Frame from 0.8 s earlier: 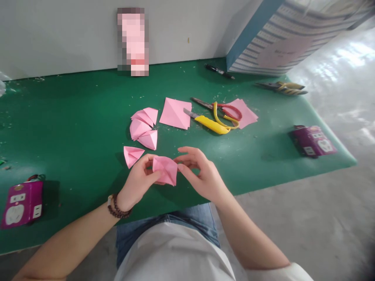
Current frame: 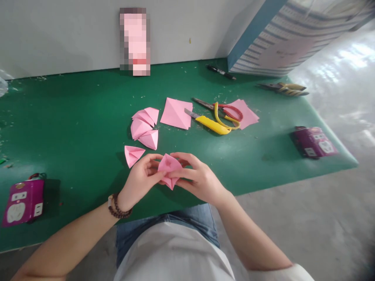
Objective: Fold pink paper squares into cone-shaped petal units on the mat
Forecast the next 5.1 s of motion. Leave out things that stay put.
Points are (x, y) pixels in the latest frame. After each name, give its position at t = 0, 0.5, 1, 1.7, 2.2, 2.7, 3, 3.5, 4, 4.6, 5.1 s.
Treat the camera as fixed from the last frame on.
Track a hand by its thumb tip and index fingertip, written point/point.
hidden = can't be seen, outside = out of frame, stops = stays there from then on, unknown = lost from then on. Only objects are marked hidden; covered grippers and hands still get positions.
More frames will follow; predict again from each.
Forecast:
pink folded paper petal: (169, 170) (168, 168) (171, 168) (168, 175) (167, 174) (165, 177) (168, 180) (169, 186) (168, 181) stops
left hand: (168, 170)/(164, 159) (169, 172)/(173, 161) (170, 172)/(168, 158) (169, 170)/(167, 168) (169, 171)/(169, 162) (165, 167)/(162, 175) (167, 174)/(162, 178) (166, 170)/(166, 179) (168, 173)/(168, 173) (164, 174)/(167, 167) (164, 172)/(163, 172)
right hand: (174, 178)/(168, 177) (173, 173)/(172, 173) (170, 167)/(172, 152) (174, 168)/(162, 145) (178, 169)/(167, 164) (169, 170)/(167, 167) (171, 168)/(167, 168) (174, 174)/(167, 174) (175, 169)/(172, 171) (175, 174)/(170, 171) (173, 171)/(174, 175)

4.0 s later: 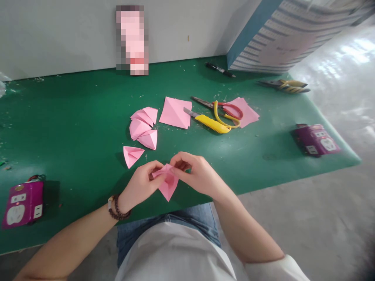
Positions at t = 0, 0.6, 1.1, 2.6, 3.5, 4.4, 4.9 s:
pink folded paper petal: (167, 181) (167, 178) (166, 179) (164, 173) (163, 171) (167, 185) (171, 176)
left hand: (167, 173)/(167, 173) (163, 174)/(166, 167) (164, 172)/(163, 172) (165, 173)/(168, 167) (163, 169)/(167, 166) (161, 171)/(157, 182) (163, 164)/(171, 168)
right hand: (174, 169)/(172, 171) (174, 174)/(169, 171) (173, 171)/(174, 175) (172, 169)/(169, 170) (176, 170)/(172, 175) (173, 174)/(167, 179) (176, 167)/(173, 171)

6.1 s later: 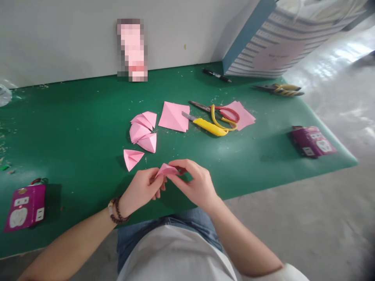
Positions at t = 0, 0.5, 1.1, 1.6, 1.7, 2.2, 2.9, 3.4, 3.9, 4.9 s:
pink folded paper petal: (168, 170) (166, 168) (155, 149) (137, 166) (136, 166) (139, 165) (146, 139) (146, 140) (152, 139) (150, 137)
pink folded paper petal: (132, 158) (132, 158) (140, 161) (146, 158) (145, 160) hidden hidden hidden hidden hidden
left hand: (166, 173)/(164, 184) (122, 160)/(115, 147) (136, 164)/(140, 163) (127, 158)/(127, 154) (130, 156)/(129, 152) (138, 154)/(139, 151) (127, 140)/(128, 133) (126, 145)/(127, 138) (148, 148)/(159, 140) (152, 144)/(151, 138)
right hand: (173, 173)/(169, 167) (176, 162)/(181, 165) (171, 153)/(165, 154) (155, 176)/(143, 174) (155, 179)/(143, 179) (149, 167)/(141, 165) (154, 141)/(149, 129) (149, 146)/(145, 135) (177, 129)/(172, 125) (154, 135)/(148, 132)

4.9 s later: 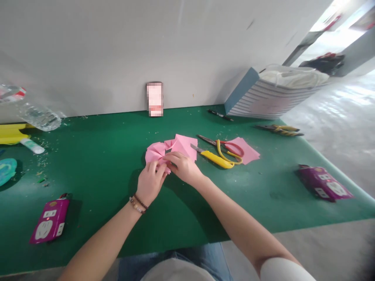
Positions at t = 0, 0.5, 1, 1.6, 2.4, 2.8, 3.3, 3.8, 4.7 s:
pink paper square: (185, 147) (183, 147) (184, 150) (183, 199) (180, 199) stops
left hand: (166, 171)/(165, 166) (167, 173)/(168, 167) (166, 174)/(168, 167) (171, 205)/(180, 205) (171, 206)/(177, 204) (169, 203)/(185, 199) (169, 205)/(180, 200) (169, 205)/(180, 198) (177, 203)/(180, 196)
right hand: (167, 163)/(162, 160) (188, 157)/(184, 154) (195, 155)/(189, 154) (194, 222)/(191, 205) (186, 195)/(182, 192) (184, 187)/(181, 187) (186, 189)/(183, 190) stops

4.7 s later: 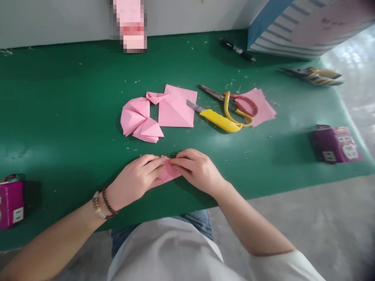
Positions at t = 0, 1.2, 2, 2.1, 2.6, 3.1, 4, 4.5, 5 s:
pink paper square: (167, 171) (170, 171) (168, 172) (168, 171) (171, 171) (172, 172) (173, 174) (166, 189) (164, 178)
left hand: (163, 177)/(168, 169) (162, 179)/(169, 169) (162, 179)/(168, 168) (162, 179)/(167, 169) (158, 174)/(167, 169) (158, 174)/(167, 168) (154, 178)/(171, 173) (155, 194)/(157, 198) (158, 190)/(153, 191)
right hand: (176, 162)/(170, 162) (192, 190)/(197, 185) (182, 168)/(182, 169) (182, 170)/(181, 171) (163, 183)/(165, 188) (146, 191)/(149, 197) (187, 188)/(185, 191) (182, 195)/(174, 194) (175, 173)/(169, 168)

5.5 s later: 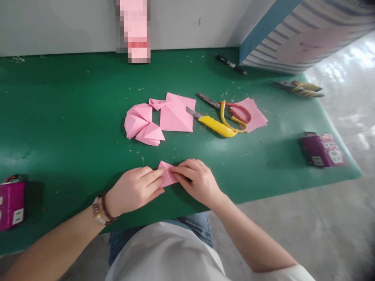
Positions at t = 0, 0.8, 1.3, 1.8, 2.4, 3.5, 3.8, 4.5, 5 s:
left hand: (162, 188)/(164, 181) (162, 181)/(167, 177) (166, 183)/(167, 177) (164, 183)/(163, 178) (164, 183)/(165, 177) (157, 178)/(166, 177) (155, 178)/(164, 177) (157, 178)/(165, 176) (161, 184)/(167, 177)
right hand: (175, 171)/(170, 170) (174, 171)/(170, 170) (178, 172)/(174, 169) (173, 218)/(172, 210) (188, 198)/(191, 193) (172, 182)/(172, 187) (160, 187)/(161, 192) (161, 188)/(160, 194) (181, 180)/(184, 168)

